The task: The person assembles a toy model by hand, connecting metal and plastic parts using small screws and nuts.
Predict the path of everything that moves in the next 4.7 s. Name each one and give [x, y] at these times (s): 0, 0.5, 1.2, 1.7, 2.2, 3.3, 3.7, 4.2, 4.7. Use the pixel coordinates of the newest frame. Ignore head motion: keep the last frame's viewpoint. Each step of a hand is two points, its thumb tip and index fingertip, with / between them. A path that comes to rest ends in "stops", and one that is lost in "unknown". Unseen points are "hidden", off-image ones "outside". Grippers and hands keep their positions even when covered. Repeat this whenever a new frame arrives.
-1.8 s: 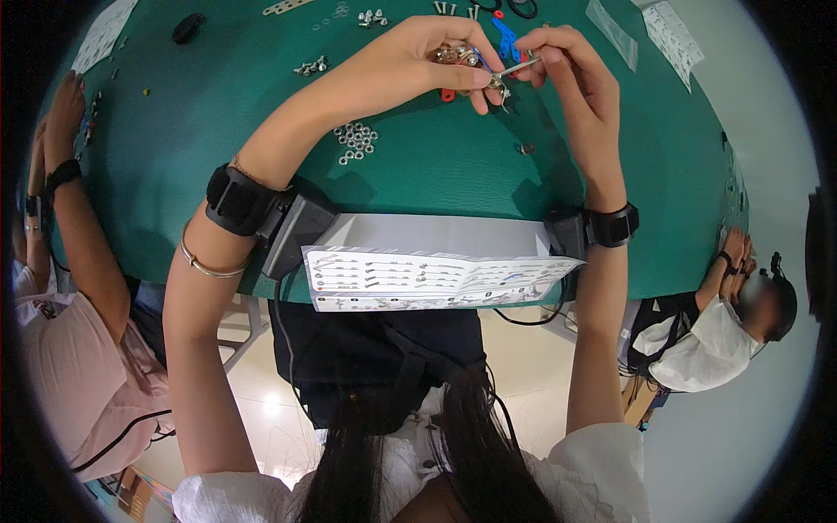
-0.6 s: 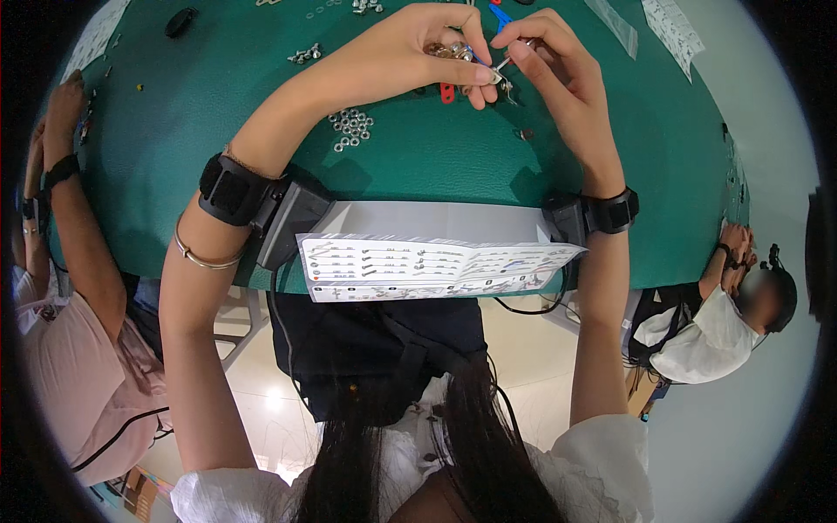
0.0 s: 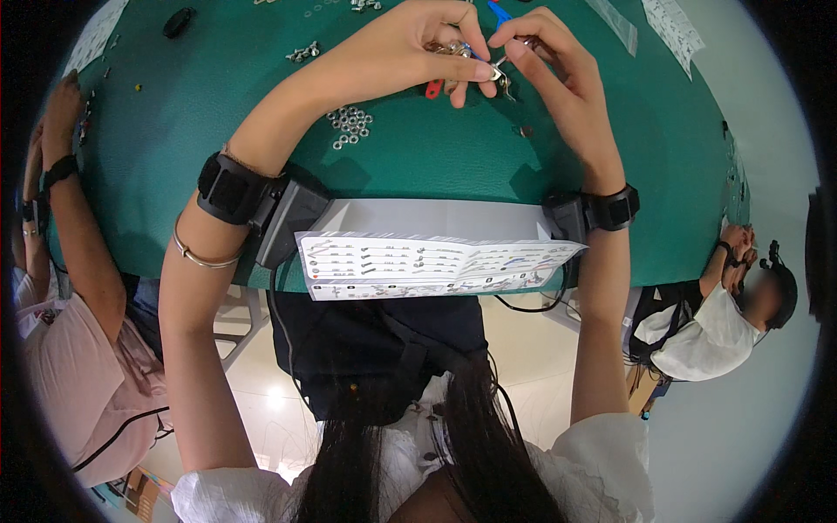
left hand: [489, 69]/[472, 67] [489, 69]/[473, 60] [486, 65]/[479, 58] [487, 64]/[490, 59] [483, 67]/[492, 69] [480, 65]/[486, 63] [483, 60]/[486, 67] [486, 60]/[478, 67] [487, 63]/[476, 64]
right hand: [506, 45]/[496, 44] [504, 49]/[495, 47] [509, 42]/[500, 49] [512, 41]/[502, 44] [522, 28]/[511, 21] [516, 32]/[505, 22] [520, 22]/[504, 15] [521, 22]/[507, 14] [528, 24]/[514, 20]

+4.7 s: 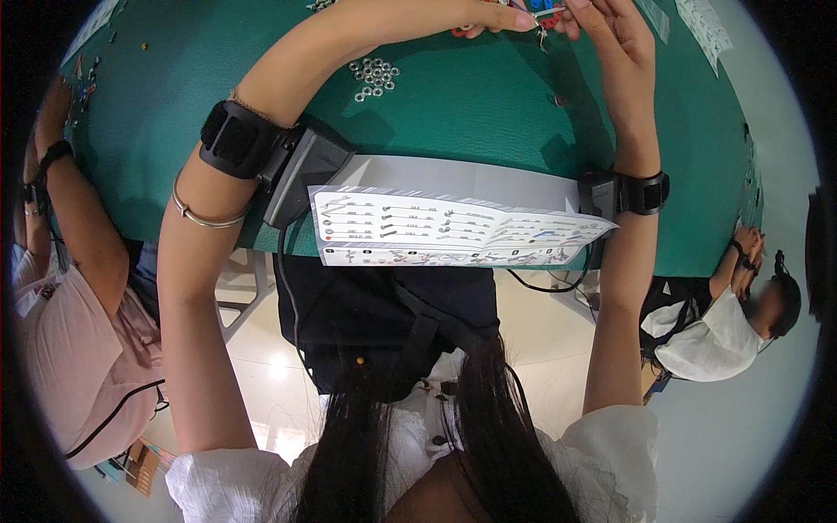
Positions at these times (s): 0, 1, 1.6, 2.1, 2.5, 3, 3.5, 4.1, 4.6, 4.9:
metal toy model assembly with red and blue parts: [514, 9] [513, 10] [508, 18] [507, 18] [508, 12] outside outside outside [495, 6] [494, 10]
left hand: [526, 27]/[513, 28] [518, 22]/[510, 27] [522, 14]/[517, 24] [520, 14]/[518, 23] [518, 9]/[518, 17] [509, 4]/[511, 6] [508, 12]/[504, 4] [514, 19]/[501, 4] [524, 27]/[501, 25] [527, 33]/[509, 38]
right hand: outside outside outside outside outside outside/[536, 7] [580, 0]/[527, 7] [569, 1]/[524, 7] [578, 5]/[561, 37] [571, 5]/[559, 41]

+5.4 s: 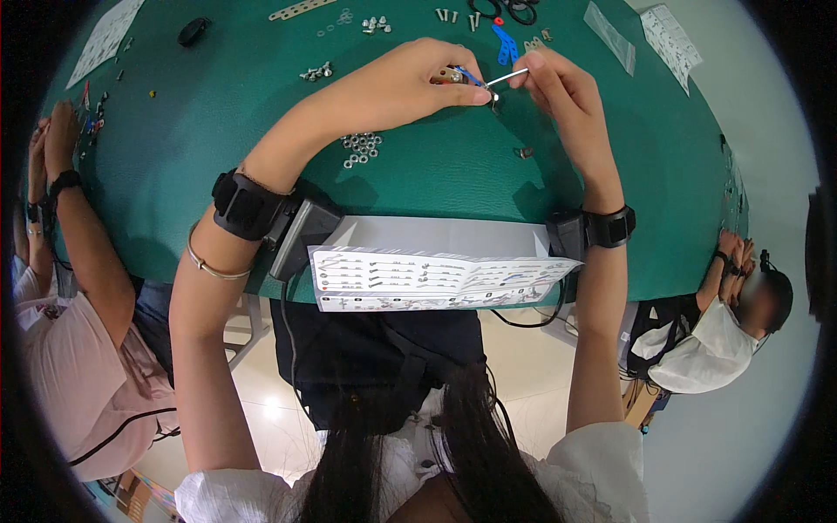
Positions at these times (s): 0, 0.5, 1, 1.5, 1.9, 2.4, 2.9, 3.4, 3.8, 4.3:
metal toy model assembly with red and blue parts: [462, 78] [470, 81] [461, 100] [461, 104] [462, 107] [460, 106] [464, 97] [462, 70] stops
silver hex key: [510, 76] [519, 72] [506, 77] [512, 81] [518, 94] [513, 87] [513, 88] [516, 88] [515, 68] [505, 76]
left hand: [487, 100]/[472, 97] [494, 90]/[492, 110] [497, 88]/[491, 119] [499, 89]/[488, 125] [499, 97]/[481, 133] [497, 93]/[488, 131] [494, 90]/[489, 120] [485, 95]/[476, 87] [480, 89]/[476, 67] [473, 90]/[467, 73]
right hand: [527, 61]/[516, 92] [541, 67]/[514, 57] [548, 64]/[518, 64] [534, 72]/[509, 58] [541, 67]/[521, 65] [534, 71]/[514, 60] [520, 73]/[507, 66] [509, 94]/[505, 83] [525, 74]/[519, 61] [521, 84]/[517, 69]

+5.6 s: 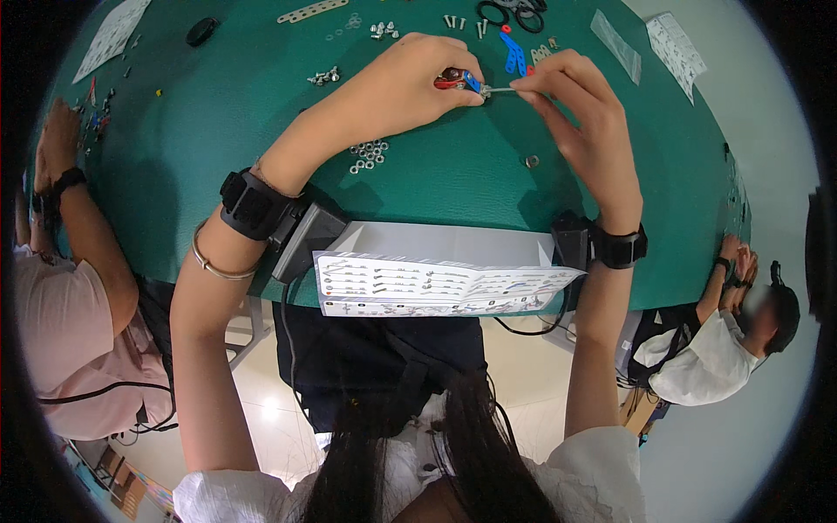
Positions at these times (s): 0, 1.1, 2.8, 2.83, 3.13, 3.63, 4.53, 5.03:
metal toy model assembly with red and blue parts: [463, 81] [466, 69] [472, 97] [471, 97] stops
left hand: [479, 102]/[477, 82] [482, 87]/[485, 66] [497, 97]/[477, 104] [497, 98]/[478, 103] [497, 95]/[481, 98] [491, 100]/[477, 105] [500, 93]/[478, 103] [497, 115]/[476, 111]
right hand: [528, 97]/[527, 84] [524, 84]/[519, 71] [512, 98]/[504, 85] [510, 96]/[505, 85] [510, 87]/[492, 73] [543, 63]/[519, 61] [524, 85]/[500, 74] [517, 102]/[517, 89]

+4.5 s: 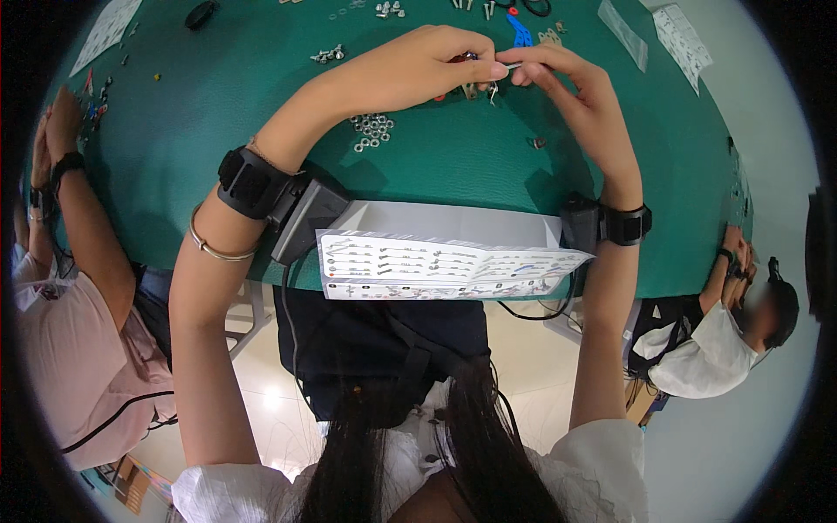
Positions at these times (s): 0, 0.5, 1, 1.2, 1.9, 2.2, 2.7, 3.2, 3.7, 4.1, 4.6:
silver hex key: [517, 65] [513, 81] [504, 84] [504, 84] [503, 84] [502, 84] [510, 78] [509, 77] [508, 84] stops
left hand: [504, 74]/[481, 84] [500, 96]/[479, 92] [489, 112]/[476, 86] [489, 110]/[475, 83] [484, 101]/[481, 81] [477, 104]/[480, 86] [479, 96]/[479, 79] [478, 96]/[477, 74] [475, 101]/[478, 75] [473, 105]/[481, 78] [476, 78]/[481, 78]
right hand: [528, 67]/[503, 56] [521, 84]/[521, 71] [522, 92]/[523, 78] [523, 92]/[524, 80] [517, 91]/[524, 80] [513, 92]/[522, 80] [493, 88]/[501, 75] [497, 81]/[498, 75] [496, 89]/[502, 76] [496, 92]/[500, 81] [491, 96]/[502, 85]

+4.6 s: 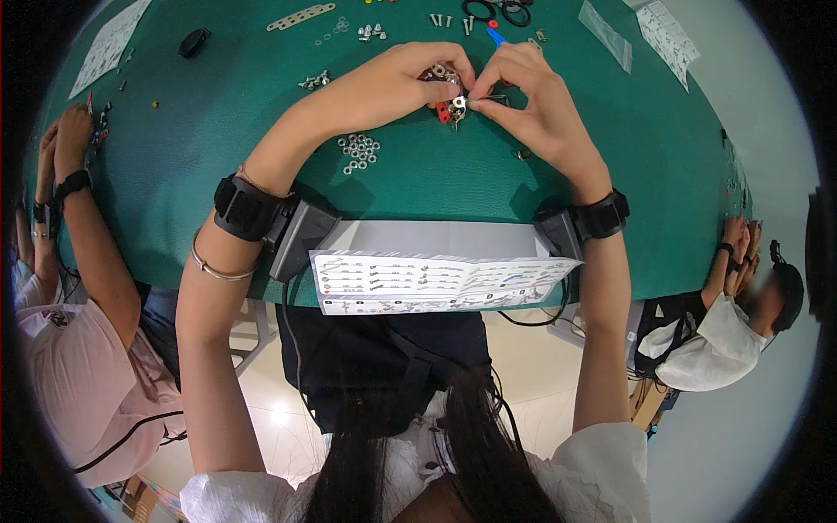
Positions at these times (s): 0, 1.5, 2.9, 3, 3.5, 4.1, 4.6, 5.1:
metal toy model assembly with red and blue parts: [447, 95] [446, 95] [447, 94] [450, 94] [453, 93] [457, 98] [460, 85] [479, 78]
left hand: [460, 91]/[466, 91] [454, 92]/[475, 76] [458, 92]/[474, 76] [462, 95]/[477, 79] [464, 96]/[471, 82] [471, 72]/[467, 87] [473, 57]/[484, 93] [488, 83]/[486, 85]
right hand: [477, 107]/[486, 96] [480, 104]/[480, 102] [479, 113]/[479, 97] [481, 110]/[484, 95] [477, 108]/[484, 97] [482, 101]/[481, 85] [492, 87]/[489, 73] [499, 77]/[501, 63]

